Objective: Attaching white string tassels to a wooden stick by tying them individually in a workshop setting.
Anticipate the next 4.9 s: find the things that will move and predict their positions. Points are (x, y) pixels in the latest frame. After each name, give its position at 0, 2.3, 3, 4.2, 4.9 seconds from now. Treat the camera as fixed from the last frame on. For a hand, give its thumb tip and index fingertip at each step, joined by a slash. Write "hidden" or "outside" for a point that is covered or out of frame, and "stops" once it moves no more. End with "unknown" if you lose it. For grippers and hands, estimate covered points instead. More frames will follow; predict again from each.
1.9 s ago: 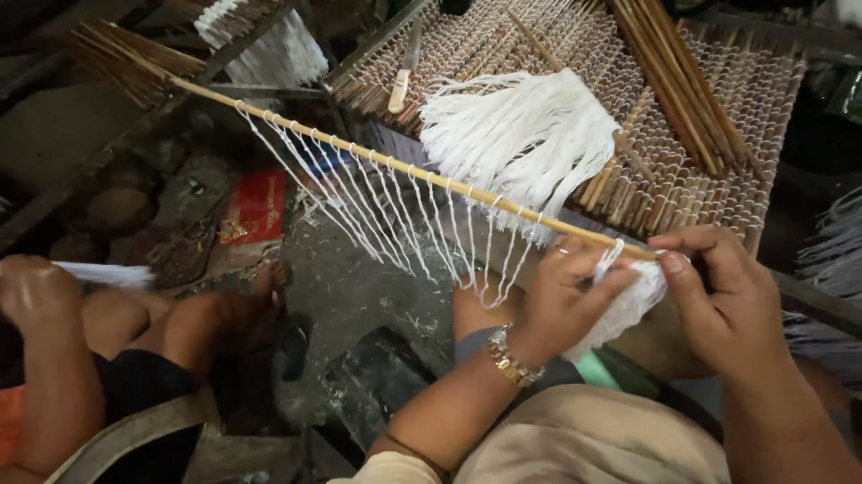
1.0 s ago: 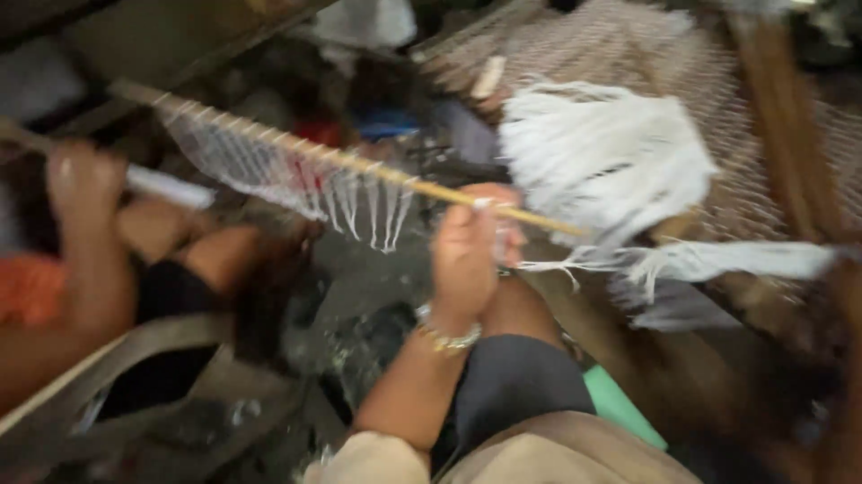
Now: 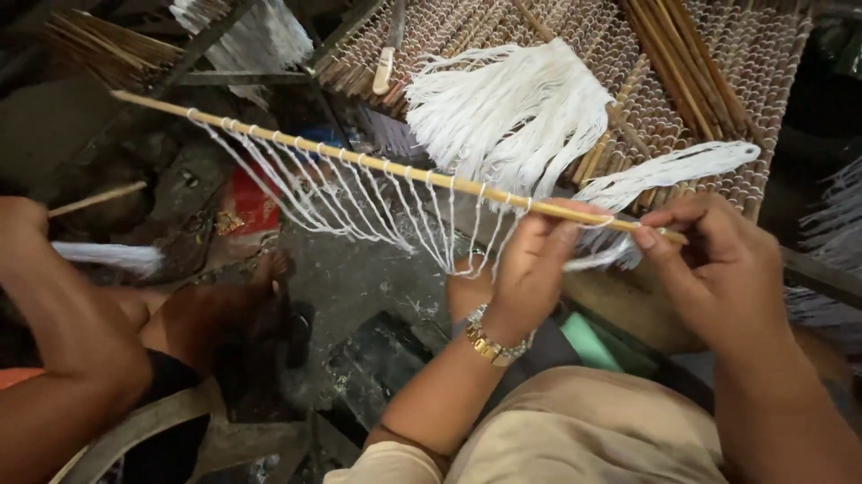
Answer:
pale wooden stick with white strings: (397, 169) hidden outside outside outside
small bundle of white strings: (667, 172) (667, 172) (667, 172) (659, 174) (577, 307)
left hand: (585, 230)/(592, 214) (535, 293)/(544, 304) (531, 294)/(541, 304) (537, 300)/(546, 309) (591, 306)/(601, 286)

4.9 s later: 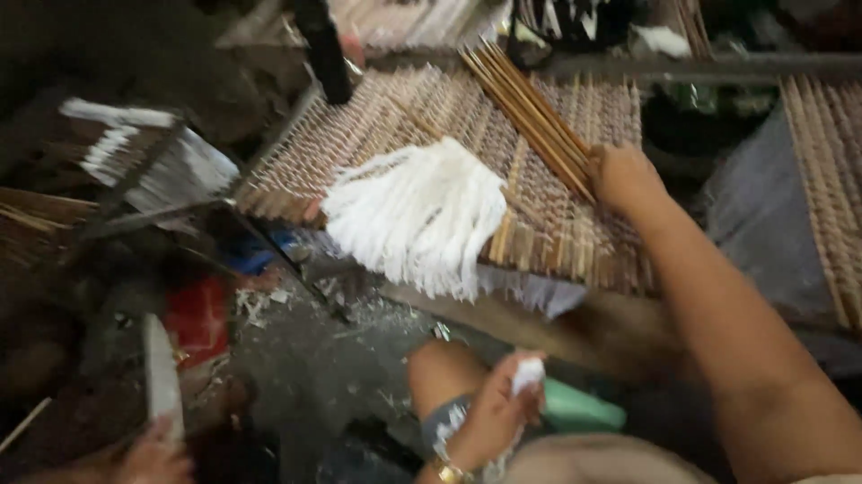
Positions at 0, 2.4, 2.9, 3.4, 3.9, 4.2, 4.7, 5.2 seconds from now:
small bundle of white strings: (519, 390) (492, 340) (610, 372) (604, 363) (600, 359) (590, 364) (601, 359) (609, 364)
brown wooden stick: hidden (529, 314) (608, 340) (564, 328) (565, 320) stops
left hand: (535, 381)/(541, 357) (532, 325)/(530, 313) (543, 326)/(567, 312) (589, 349)/(602, 341) (554, 330)/(563, 315) (563, 329)/(574, 332) (572, 343)/(578, 339) (584, 351)/(584, 344)
right hand: (595, 167)/(587, 156) (662, 352)/(645, 343) (613, 351)/(610, 332) (639, 343)/(626, 330) (626, 340)/(623, 332) (631, 340)/(605, 320) (622, 338)/(628, 329) (612, 336)/(638, 333)

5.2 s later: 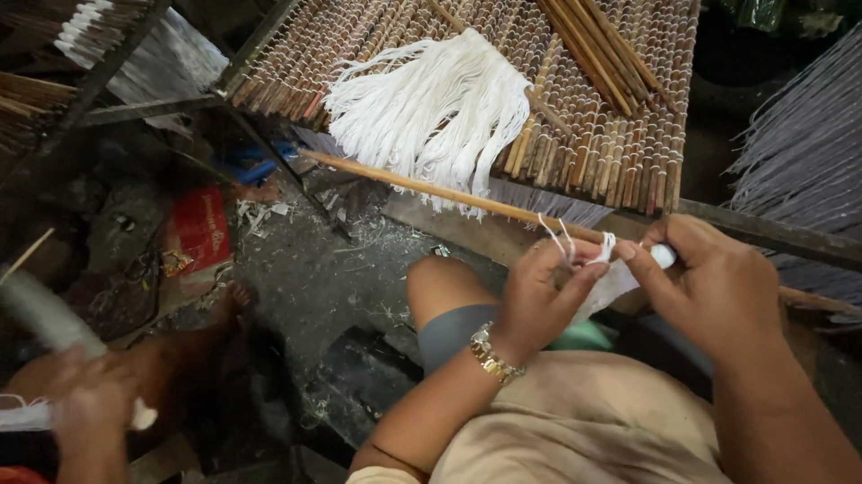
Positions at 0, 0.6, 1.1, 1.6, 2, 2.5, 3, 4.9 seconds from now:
small bundle of white strings: (617, 280) (607, 287) (610, 276) (617, 279) (615, 278) (614, 278) (608, 280) (636, 257)
brown wooden stick: (576, 231) (564, 235) (578, 225) (567, 241) (572, 240) (584, 235) (578, 226) (586, 202)
left hand: (595, 265)/(595, 258) (587, 256)/(587, 251) (569, 246)/(572, 233) (606, 265)/(600, 289) (601, 262)/(601, 257) (525, 234)/(536, 236) (515, 217)/(518, 244) (623, 234)/(623, 199)
right hand: (626, 252)/(652, 252) (624, 253)/(643, 260) (640, 244)/(647, 243) (616, 256)/(638, 255) (624, 252)/(638, 251) (661, 253)/(651, 240) (630, 246)/(638, 237) (701, 214)/(674, 208)

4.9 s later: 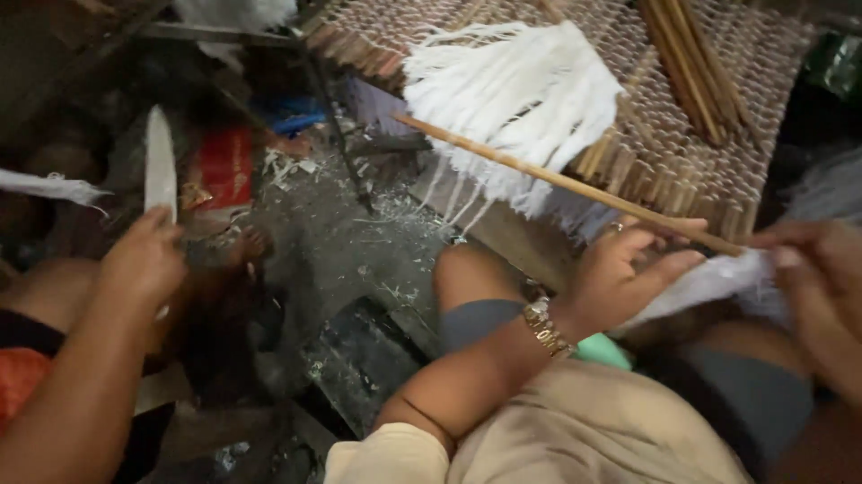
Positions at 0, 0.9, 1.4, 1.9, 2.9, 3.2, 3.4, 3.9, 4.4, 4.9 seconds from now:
small bundle of white strings: (700, 285) (663, 287) (667, 291) (661, 295) (697, 278) (706, 274) (677, 261) (652, 301) (673, 294) (662, 295)
brown wooden stick: (660, 221) (634, 224) (630, 226) (639, 231) (674, 168) (677, 160) (646, 215) (576, 196) (554, 186) (552, 185)
left hand: (693, 260)/(699, 226) (614, 230)/(617, 240) (678, 276)/(690, 264) (583, 219)/(606, 215) (495, 229)/(509, 262) (514, 271)/(525, 284) (648, 244)/(656, 248) (666, 271)/(670, 270) (669, 277)/(669, 271) (636, 242)/(646, 248)
right hand: (784, 255)/(754, 244) (703, 266)/(712, 262) (703, 270)/(699, 257) (711, 271)/(691, 249) (794, 215)/(786, 207) (790, 216)/(790, 201) (705, 258)/(703, 236) (709, 267)/(708, 244) (689, 267)/(709, 270) (693, 258)/(720, 269)

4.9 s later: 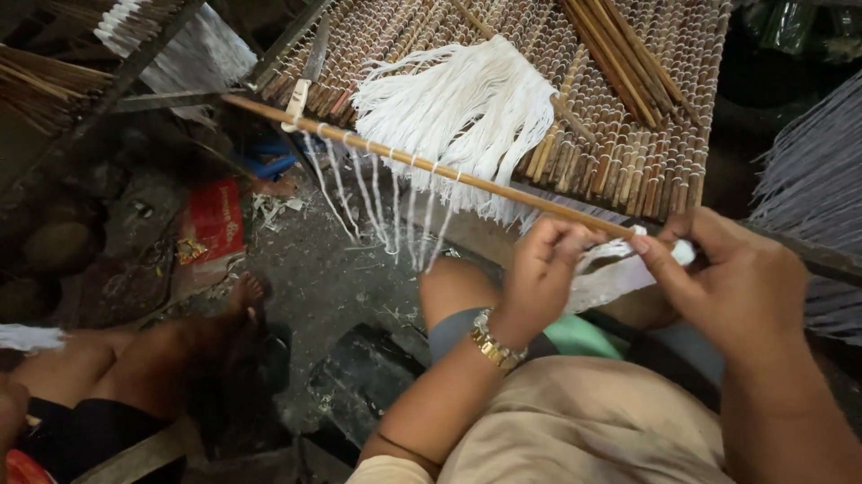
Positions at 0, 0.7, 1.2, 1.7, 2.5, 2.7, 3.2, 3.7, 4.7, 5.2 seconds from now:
brown wooden stick: (498, 190) (480, 188) (507, 187) (507, 187) (510, 187) (497, 188) (517, 189) stops
left hand: (579, 232)/(593, 236) (608, 253)/(620, 247) (559, 223)/(583, 237) (607, 251)/(608, 244) (556, 220)/(563, 233) (620, 258)/(631, 256) (567, 236)/(572, 236) (557, 228)/(542, 246) (560, 223)/(543, 218) (464, 190)/(480, 199)
right hand: (640, 238)/(668, 244) (631, 242)/(659, 250) (650, 239)/(662, 239) (641, 243)/(663, 248) (647, 243)/(659, 244) (641, 243)/(651, 241) (664, 244)/(666, 231) (667, 240)/(675, 231) (655, 238)/(665, 234) (651, 233)/(658, 231)

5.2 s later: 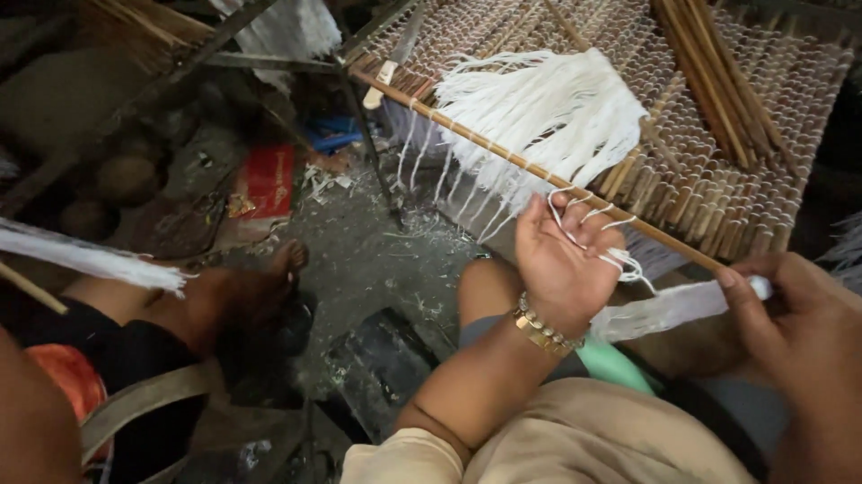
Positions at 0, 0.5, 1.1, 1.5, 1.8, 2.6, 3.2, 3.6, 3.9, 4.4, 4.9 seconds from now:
small bundle of white strings: (673, 307) (713, 293) (703, 295) (682, 323) (688, 310) (697, 313) (699, 291) (681, 305) (694, 311) (702, 317) (698, 307)
brown wooden stick: (593, 202) (647, 179) (604, 214) (572, 198) (533, 182) (504, 173) (517, 153) (525, 143) (536, 164) (543, 175) (535, 149)
left hand: (542, 194)/(557, 206) (547, 209)/(559, 255) (681, 250)/(708, 243) (707, 290)/(708, 285) (637, 270)/(629, 244) (683, 269)/(695, 286) (714, 313)/(681, 281) (653, 239)/(669, 247) (657, 265)/(650, 223) (661, 266)/(650, 254) (621, 221)/(628, 252)
right hand: (728, 275)/(736, 275) (796, 248)/(769, 251) (747, 286)/(738, 267) (750, 285)/(747, 271) (739, 281)/(743, 270) (707, 272)/(744, 289) (757, 265)/(730, 256) (731, 270)/(742, 258) (752, 283)/(741, 265) (760, 286)/(751, 270) (733, 271)/(738, 263)

